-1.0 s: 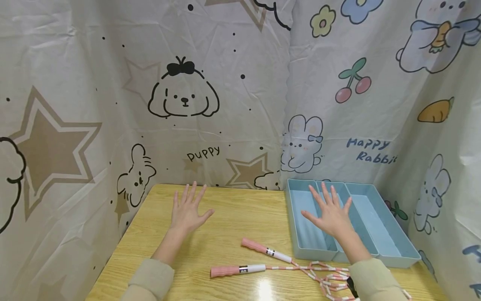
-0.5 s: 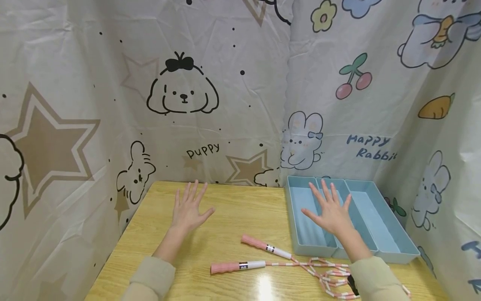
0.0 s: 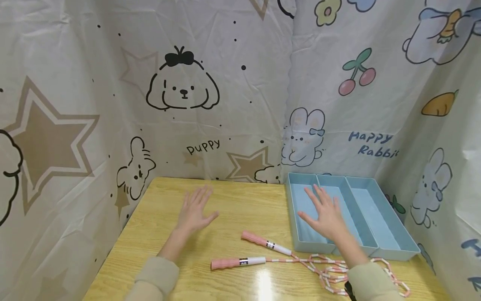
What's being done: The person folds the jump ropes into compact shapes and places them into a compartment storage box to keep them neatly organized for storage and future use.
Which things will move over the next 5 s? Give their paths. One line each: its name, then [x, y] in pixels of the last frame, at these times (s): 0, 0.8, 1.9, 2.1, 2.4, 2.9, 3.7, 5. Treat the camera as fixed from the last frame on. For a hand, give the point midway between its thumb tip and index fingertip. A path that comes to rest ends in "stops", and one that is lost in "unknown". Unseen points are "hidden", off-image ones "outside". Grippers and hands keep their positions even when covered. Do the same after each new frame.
left hand: [216, 199] [228, 210] [239, 220] [241, 222] [245, 225] [248, 230] [250, 234] [251, 238]
right hand: [299, 199] [282, 214] [263, 239] [260, 243] [257, 247] [254, 252] [252, 258] [249, 259]

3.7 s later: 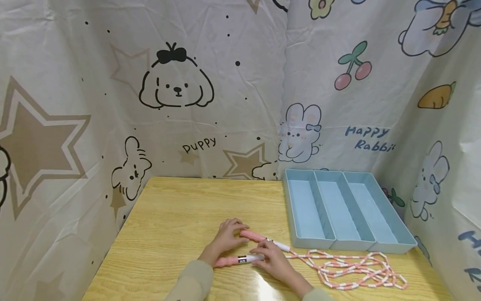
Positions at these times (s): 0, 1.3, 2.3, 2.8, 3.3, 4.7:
pink and white beaded jump rope: [269, 242] [269, 241] [259, 241] [259, 239] [260, 238] [261, 235]
right hand: [251, 256] [248, 257] [256, 249] [263, 241] [265, 240] [270, 232]

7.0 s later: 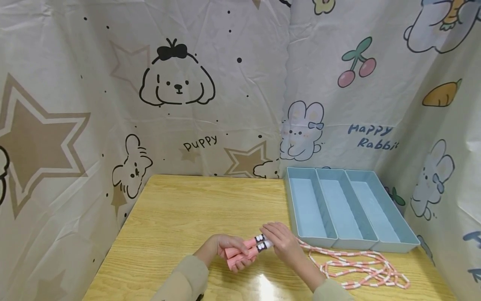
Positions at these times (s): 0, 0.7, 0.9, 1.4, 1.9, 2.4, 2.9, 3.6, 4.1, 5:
pink and white beaded jump rope: [261, 242] [260, 239] [259, 237] [258, 228] [258, 225] [254, 218] [252, 214] [243, 205] [244, 206] [250, 215]
left hand: [250, 254] [248, 252] [248, 250] [247, 243] [249, 240] [247, 233] [246, 229] [239, 221] [240, 222] [244, 230]
right hand: [266, 230] [270, 222] [275, 219] [275, 221] [275, 223] [275, 224] [275, 225] [273, 231] [271, 235] [269, 242]

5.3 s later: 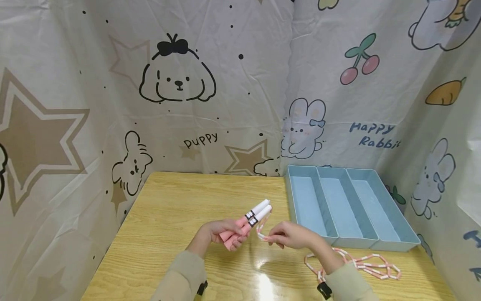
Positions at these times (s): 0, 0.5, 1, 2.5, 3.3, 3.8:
pink and white beaded jump rope: [253, 217] [257, 230] [258, 240] [260, 246] [261, 243] [262, 241]
left hand: [246, 232] [248, 241] [248, 247] [254, 248] stops
right hand: [268, 240] [264, 239] [261, 236] [257, 235] [254, 229] [255, 229]

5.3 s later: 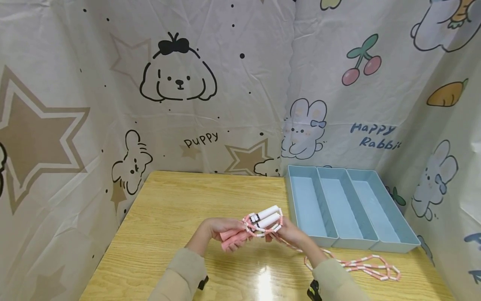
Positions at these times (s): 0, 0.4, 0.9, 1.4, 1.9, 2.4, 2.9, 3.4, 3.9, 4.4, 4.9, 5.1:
pink and white beaded jump rope: [257, 222] [254, 216] [252, 214] [250, 209] [248, 207] [246, 206] [245, 206] [246, 210] [247, 215] [248, 223] [251, 230] [253, 232]
left hand: [248, 232] [246, 226] [245, 222] [244, 219] [242, 216] [242, 215] [241, 215] [241, 218] [241, 223] [243, 230] [244, 237] [246, 239]

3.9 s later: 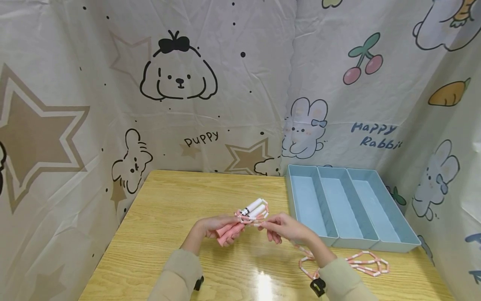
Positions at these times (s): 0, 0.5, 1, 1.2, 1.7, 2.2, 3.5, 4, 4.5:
pink and white beaded jump rope: [247, 214] [249, 222] [251, 229] [253, 231] [256, 235] [258, 235] [254, 228] [250, 218] [247, 213]
left hand: [242, 223] [244, 230] [245, 236] [246, 238] [248, 241] [249, 240] [247, 236] [243, 226] [242, 222]

